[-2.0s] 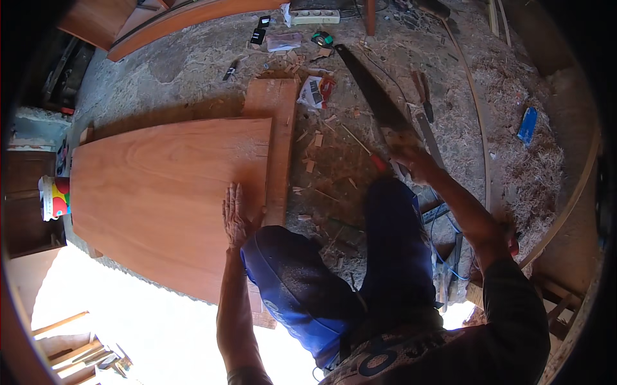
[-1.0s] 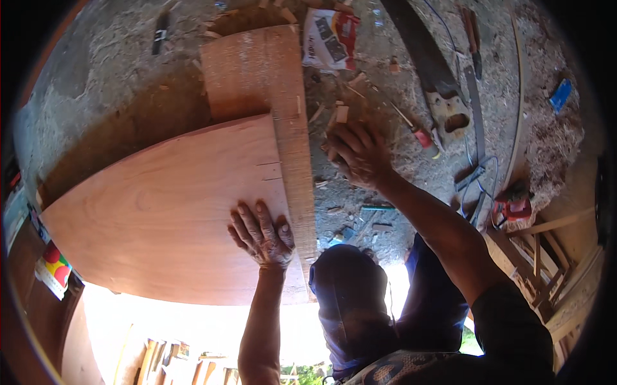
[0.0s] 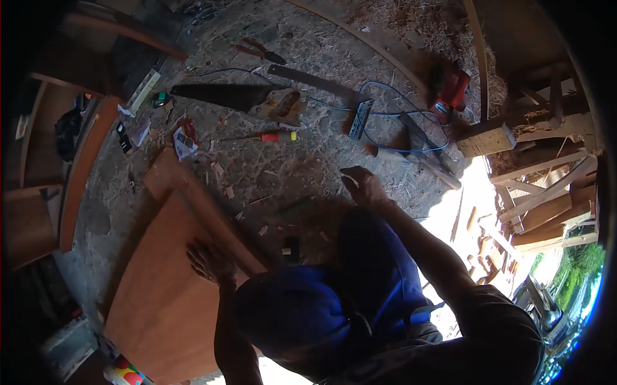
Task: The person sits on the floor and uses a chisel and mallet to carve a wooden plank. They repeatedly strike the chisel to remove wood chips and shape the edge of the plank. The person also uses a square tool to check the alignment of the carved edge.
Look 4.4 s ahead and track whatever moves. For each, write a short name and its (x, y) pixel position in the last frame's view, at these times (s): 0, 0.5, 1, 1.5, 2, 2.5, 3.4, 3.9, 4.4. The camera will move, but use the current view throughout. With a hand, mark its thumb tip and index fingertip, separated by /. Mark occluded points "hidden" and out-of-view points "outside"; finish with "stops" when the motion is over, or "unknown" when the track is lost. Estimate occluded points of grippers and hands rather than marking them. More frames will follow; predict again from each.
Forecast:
chisel with wooden handle: (393, 155) (393, 155) (393, 155) (393, 155) (389, 172) (253, 197) (136, 235) (139, 233) (143, 239)
hatchet used as a mallet: (426, 154) (426, 154) (426, 154) (418, 156) (416, 185) (299, 206) (258, 233) (259, 235) (263, 231)
left hand: (212, 245)/(193, 240) (231, 275)/(218, 259) (222, 252)/(211, 245) (229, 250)/(213, 241) (245, 259)/(230, 245) (263, 206)/(270, 200) (129, 234)/(114, 227) (125, 224)/(122, 225) (132, 232)/(124, 235)
right hand: (344, 180)/(342, 172) (399, 222)/(410, 209) (415, 203)/(415, 195) (422, 166)/(420, 152) (417, 196)/(416, 181) (308, 227)/(307, 203) (258, 246)/(260, 235) (258, 250)/(257, 236) (260, 247)/(261, 232)

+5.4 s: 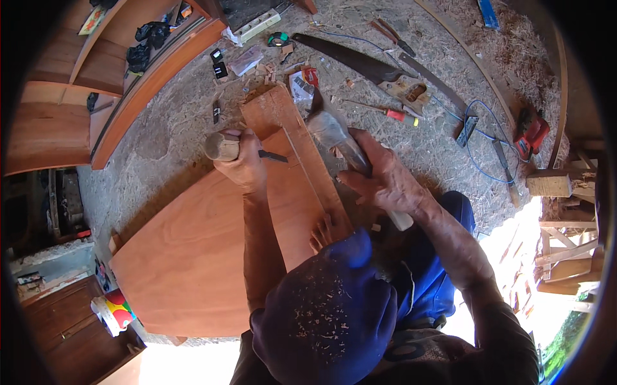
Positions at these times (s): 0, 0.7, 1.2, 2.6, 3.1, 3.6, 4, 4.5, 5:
chisel with wooden handle: (243, 150) (243, 145) (242, 142) (235, 150) (303, 100) (344, 120) (344, 118) (342, 119) (340, 116)
hatchet used as a mallet: (345, 146) (256, 137) (305, 127) (340, 160) (386, 174) (394, 169) (394, 167) (421, 129) (416, 125)
left hand: (245, 132)/(241, 134) (259, 128)/(252, 121) (233, 129)/(223, 122) (204, 136)/(210, 139) (335, 105)/(320, 81) (376, 126)/(368, 108) (377, 125)/(367, 107) (374, 126)/(365, 106) (373, 122)/(359, 104)
right hand: (346, 177)/(344, 138) (304, 148)/(281, 129) (341, 162)/(323, 119) (356, 185)/(352, 162) (374, 193)/(380, 180) (381, 182)/(384, 174) (381, 180)/(384, 175) (405, 145)/(413, 128) (405, 146)/(410, 134)

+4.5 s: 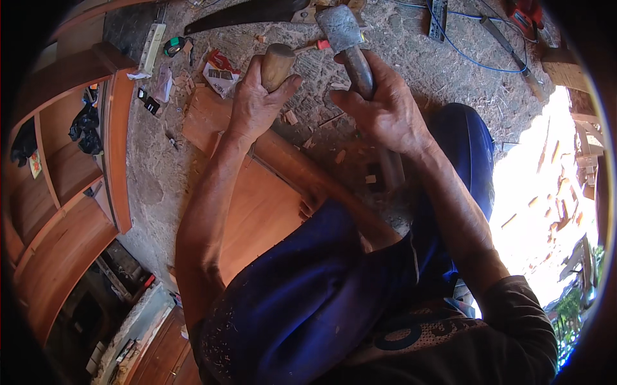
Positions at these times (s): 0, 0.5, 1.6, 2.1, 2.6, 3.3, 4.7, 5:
chisel with wooden handle: (270, 85) (267, 82) (294, 84) (271, 82) (286, 85) (229, 133) (283, 140) (304, 150)
hatchet used as a mallet: (353, 58) (341, 57) (364, 65) (366, 66) (343, 56) (357, 75) (344, 92) (328, 103)
left hand: (299, 79)/(277, 62) (297, 74)/(270, 63) (321, 86)/(313, 76) (304, 82)/(288, 65) (317, 85)/(295, 67) (243, 137)/(228, 133) (296, 129)/(284, 121) (331, 146)/(322, 136)
right hand: (336, 94)/(341, 61) (335, 97)/(341, 71) (357, 98)/(363, 81) (351, 91)/(351, 66) (346, 86)/(346, 61) (355, 102)/(352, 78) (366, 127)/(361, 102) (356, 126)/(355, 107)

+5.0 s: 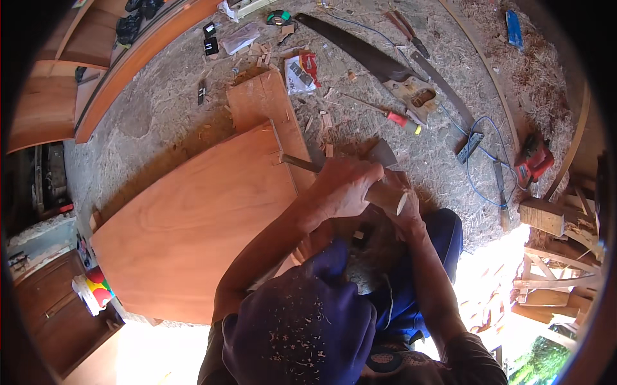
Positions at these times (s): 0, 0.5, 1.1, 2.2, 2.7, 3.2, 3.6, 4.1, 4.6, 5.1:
chisel with wooden handle: (347, 183) (325, 189) (329, 185) (334, 180) (338, 181) (336, 186) (376, 180) (356, 170) (331, 162) (331, 162)
small square wood chip: hidden hidden hidden hidden (277, 162) (277, 162) (257, 159) (239, 157) (189, 173) (189, 173)
left hand: (369, 192)/(371, 181) (354, 199)/(351, 188) (368, 192)/(360, 179) (362, 190)/(360, 176) (360, 193)/(359, 180) (354, 199)/(359, 190) (289, 151)/(271, 146) (242, 155)/(241, 165) (230, 145)/(222, 141) (234, 143)/(231, 142)
right hand: (379, 188)/(383, 174) (363, 222)/(360, 186) (372, 217)/(366, 185) (363, 204)/(365, 181) (367, 206)/(372, 186) (363, 215)/(368, 196) (389, 209)/(395, 196) (359, 200)/(367, 182) (381, 125)/(382, 122) (423, 51)/(434, 48)

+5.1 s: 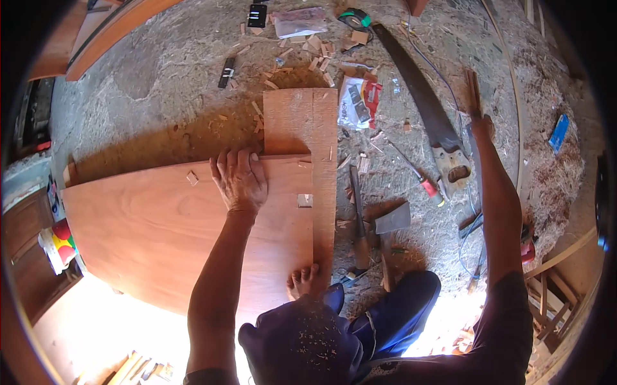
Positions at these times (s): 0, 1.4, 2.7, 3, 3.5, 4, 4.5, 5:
pliers with reddish handles: (473, 98) (381, 186) (378, 172) (372, 166) (365, 167) (381, 181) (369, 175) (368, 171)
left hand: (253, 156)/(247, 151) (349, 269)/(357, 272) (189, 298)/(186, 308) stops
right hand: (470, 113)/(479, 113) (360, 190)/(364, 161) (374, 215)/(367, 194) (367, 210)/(370, 194) (351, 200)/(358, 191) (356, 223)/(361, 205) (361, 217)/(368, 210) (349, 220)/(357, 206)

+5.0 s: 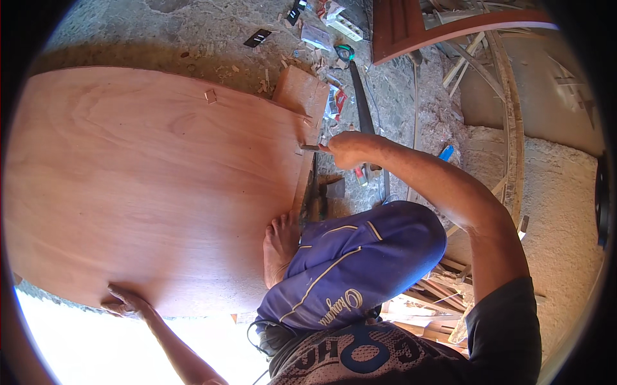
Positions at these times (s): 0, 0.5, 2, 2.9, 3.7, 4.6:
pliers with reddish handles: (325, 149) (324, 149) (343, 146) (328, 151) stops
right hand: (344, 160)/(340, 158) (343, 154)/(337, 152) (364, 158)/(358, 148) (340, 157)/(337, 156) (338, 159)/(342, 157) (345, 164)/(343, 161)

